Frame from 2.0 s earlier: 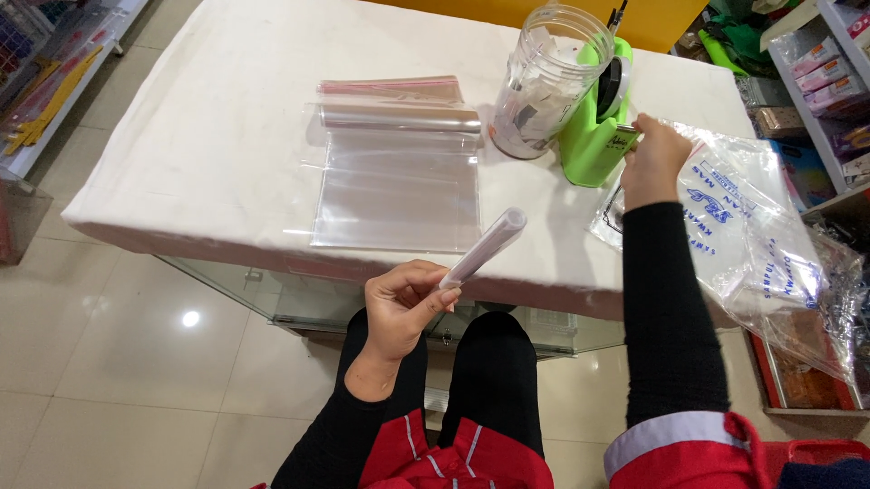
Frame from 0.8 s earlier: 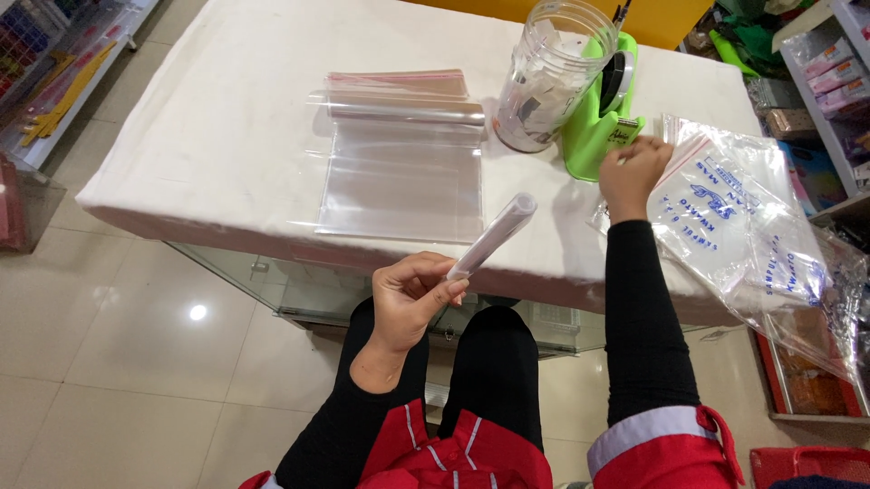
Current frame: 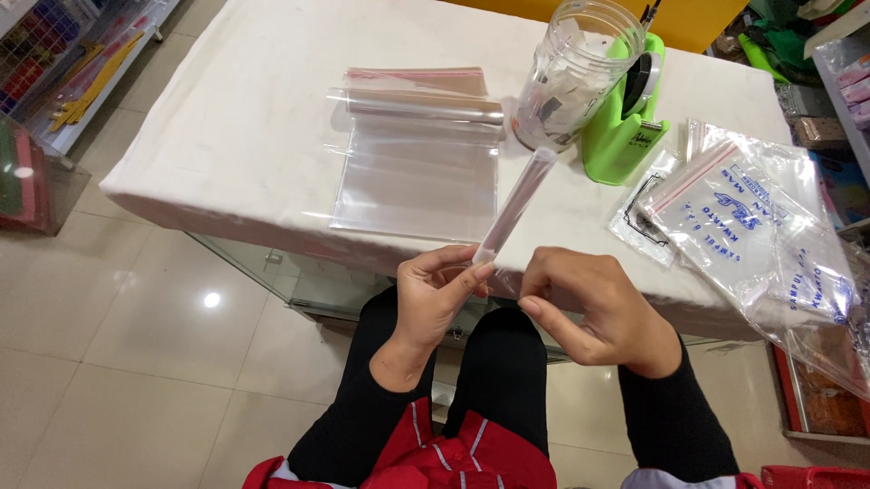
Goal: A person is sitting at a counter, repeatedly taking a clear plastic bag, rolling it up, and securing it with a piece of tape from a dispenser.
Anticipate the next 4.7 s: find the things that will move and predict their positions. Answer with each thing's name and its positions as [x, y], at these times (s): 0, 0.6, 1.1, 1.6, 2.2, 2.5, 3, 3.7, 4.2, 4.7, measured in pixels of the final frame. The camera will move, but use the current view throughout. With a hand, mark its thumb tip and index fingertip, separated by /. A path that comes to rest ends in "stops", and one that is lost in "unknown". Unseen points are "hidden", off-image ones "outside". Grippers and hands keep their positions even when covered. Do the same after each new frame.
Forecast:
rolled clear plastic bag: [500, 231] [501, 240] [501, 239] [495, 236] [480, 233] [480, 250] [496, 260] [501, 250] [504, 266] [517, 217]
piece of clear tape: [506, 278] [485, 274] [486, 262] [481, 257] [472, 254] [470, 268] [482, 270] [486, 266] [486, 285] hidden
left hand: [489, 269]/[480, 249] [493, 269]/[482, 245] [492, 273]/[478, 249] [481, 269]/[471, 246] [462, 256]/[458, 245] [459, 267]/[461, 255] [466, 269]/[485, 275] [476, 272]/[483, 264] [468, 279]/[491, 292] [486, 275]/[477, 249]
right hand: [523, 297]/[526, 306] [486, 284]/[503, 287] [496, 260]/[511, 273] [488, 257]/[503, 272] [500, 264]/[488, 245] [496, 275]/[493, 248] [493, 268]/[500, 262] [500, 268]/[517, 246] [493, 291]/[513, 268] [498, 222]/[512, 221]

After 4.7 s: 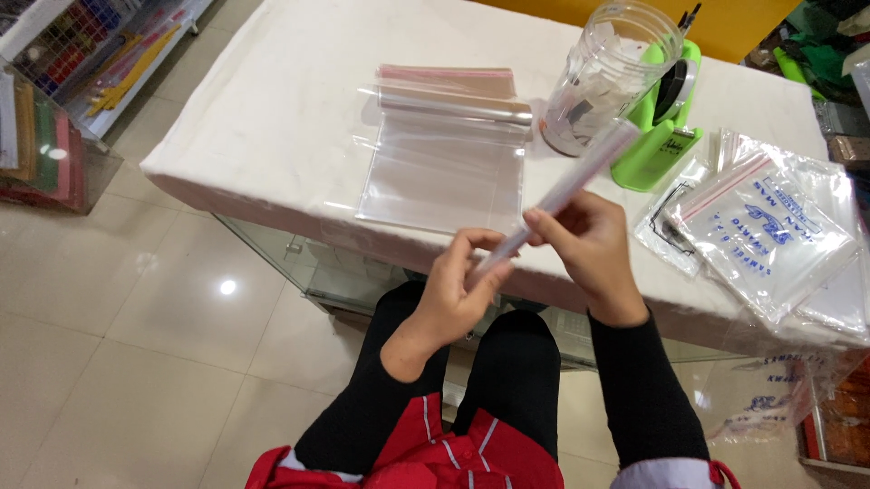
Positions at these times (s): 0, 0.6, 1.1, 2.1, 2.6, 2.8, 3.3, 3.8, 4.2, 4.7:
rolled clear plastic bag: [546, 208] [247, 79] [263, 95] [267, 98] stops
clear plastic bag with pink strip: [444, 155] [444, 155] [444, 155] [444, 136] [443, 131] [446, 129] [446, 129] [450, 132] stops
left hand: [511, 265]/[503, 240] [253, 115]/[239, 105] [274, 119]/[262, 103] [272, 127]/[256, 101] [278, 122]/[263, 107] [273, 120]/[257, 108] [342, 162]/[331, 150] [422, 242]/[422, 236] [422, 223]/[429, 221] [429, 215]/[434, 202]
right hand: [525, 214]/[538, 215] [532, 220]/[550, 195] [440, 274]/[438, 250] [466, 125]/[468, 109] [440, 192]/[442, 165] [451, 204]/[443, 177] [457, 220]/[452, 217] [463, 214]/[461, 207] [480, 181]/[483, 189] [462, 216]/[466, 213]

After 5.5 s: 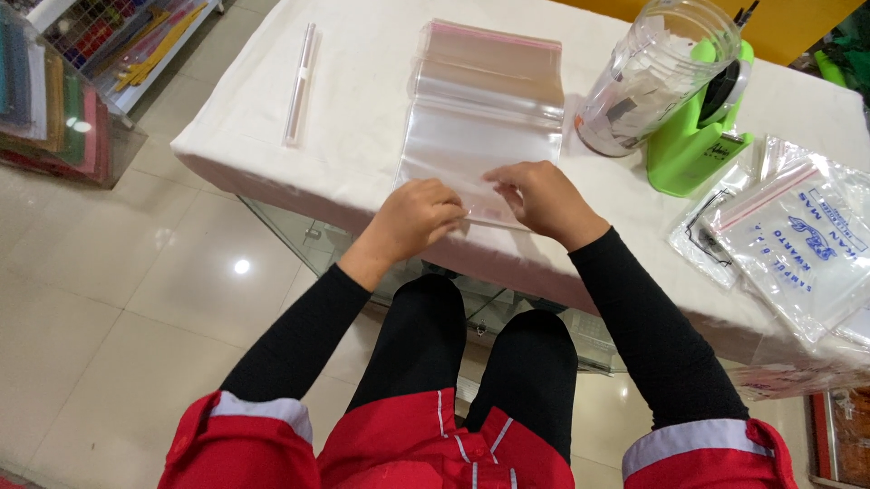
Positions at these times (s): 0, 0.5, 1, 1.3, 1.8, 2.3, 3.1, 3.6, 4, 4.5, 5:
left hand: [456, 223]/[457, 218] [454, 208]/[451, 204] [460, 200]/[454, 197] [460, 197]/[459, 198] [463, 204]/[463, 204] [462, 209]/[467, 198] [464, 200]/[466, 193] [464, 200]/[467, 196] [466, 192]/[459, 190] [473, 194]/[468, 191] [474, 182]/[467, 174]
right hand: [497, 189]/[486, 179] [507, 194]/[491, 187] [505, 196]/[496, 200] [492, 208]/[493, 204] [500, 194]/[499, 189] [504, 196]/[487, 162] [502, 191]/[494, 183] [492, 207]/[492, 205] [496, 186]/[494, 185] stops

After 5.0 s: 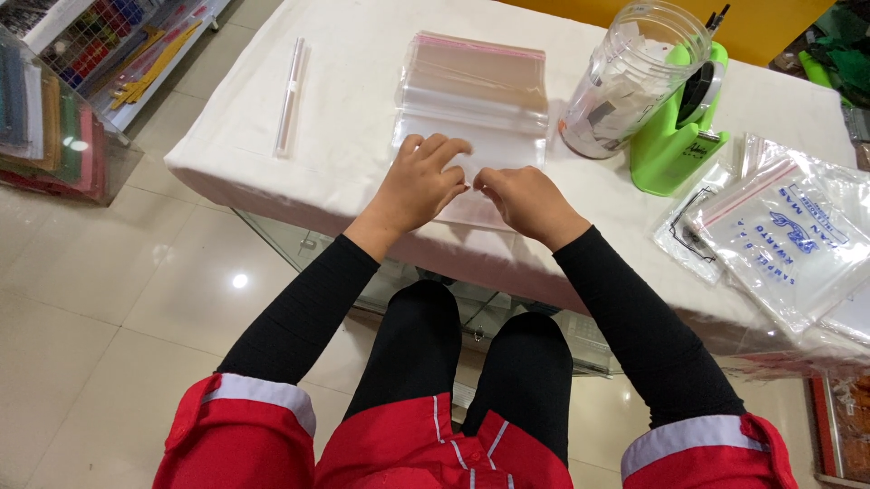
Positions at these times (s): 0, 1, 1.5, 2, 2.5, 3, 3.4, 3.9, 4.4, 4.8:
clear plastic bag with pink strip: [472, 125] [472, 125] [468, 113] [463, 107] [470, 109] [485, 139] [473, 171] [476, 199] [477, 187] [487, 207]
left hand: [462, 187]/[454, 180] [449, 174]/[457, 171] [417, 173]/[434, 161] [416, 159]/[433, 149] [429, 159]/[402, 101] [438, 142]/[431, 140] [407, 212]/[426, 205] [414, 220]/[427, 212] [433, 134]/[457, 140] [468, 165]/[442, 135]
right hand: [486, 191]/[483, 189] [509, 186]/[502, 181] [521, 177]/[514, 174] [529, 170]/[522, 164] [533, 170]/[531, 163] [546, 181]/[576, 131] [554, 238]/[548, 233] [564, 252]/[557, 248] [573, 232]/[568, 224] [581, 271]/[569, 262]

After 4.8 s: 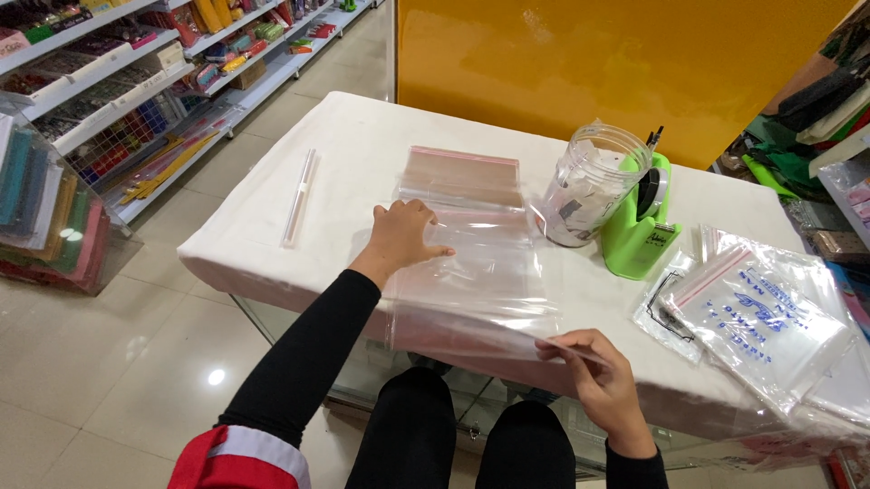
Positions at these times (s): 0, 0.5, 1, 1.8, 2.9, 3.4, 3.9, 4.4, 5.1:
clear plastic bag with pink strip: [473, 291] [472, 297] [470, 287] [477, 298] [518, 119] [472, 336] [471, 333] [474, 254] [469, 241]
left hand: [455, 253]/[431, 228] [435, 256]/[408, 233] [422, 255]/[402, 205] [381, 262]/[377, 236] [429, 129]/[415, 123] [427, 291]/[428, 286] [425, 291]/[430, 281] [412, 250]/[412, 239] [409, 226]/[412, 216]
right hand: [563, 350]/[551, 342] [563, 352]/[555, 345] [566, 332]/[565, 321] [572, 332]/[572, 322] [625, 140]/[639, 138] [551, 340]/[552, 332] [532, 334]/[541, 304] [541, 245]/[553, 225] [530, 221]/[535, 207]

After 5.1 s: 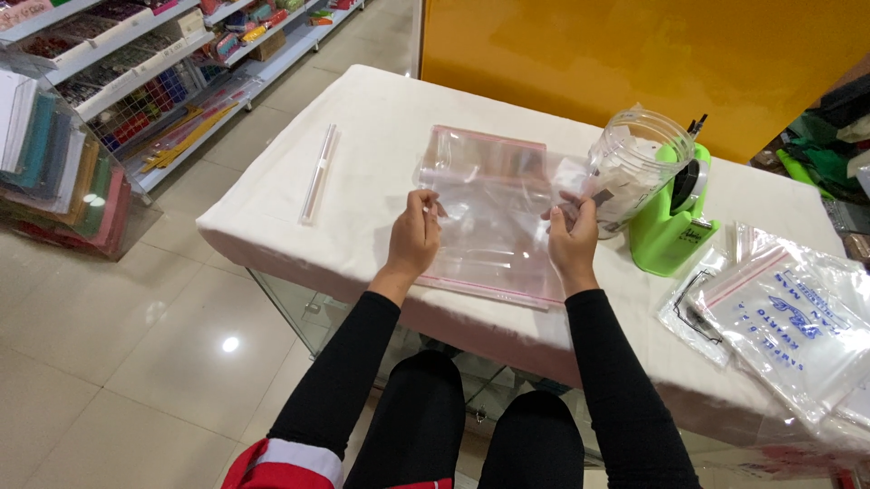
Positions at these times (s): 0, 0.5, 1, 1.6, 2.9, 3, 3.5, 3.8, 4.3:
clear plastic bag with pink strip: [492, 228] [494, 226] [499, 297] [491, 232] [480, 328] [482, 331] [486, 216] [489, 197] [483, 236]
left hand: [430, 210]/[434, 200] [434, 197]/[436, 189] [426, 267]/[431, 264] [432, 209]/[435, 197] [421, 332]/[423, 316] [422, 349]/[434, 345] [429, 197]/[427, 191] [434, 134]/[430, 129] [421, 267]/[427, 262]
right hand: [557, 210]/[563, 196] [559, 203]/[561, 192] [574, 285]/[577, 282] [574, 225]/[586, 213] [549, 340]/[546, 329] [548, 331]/[543, 320] [546, 200]/[542, 196] [559, 148]/[552, 136] [548, 257]/[538, 251]

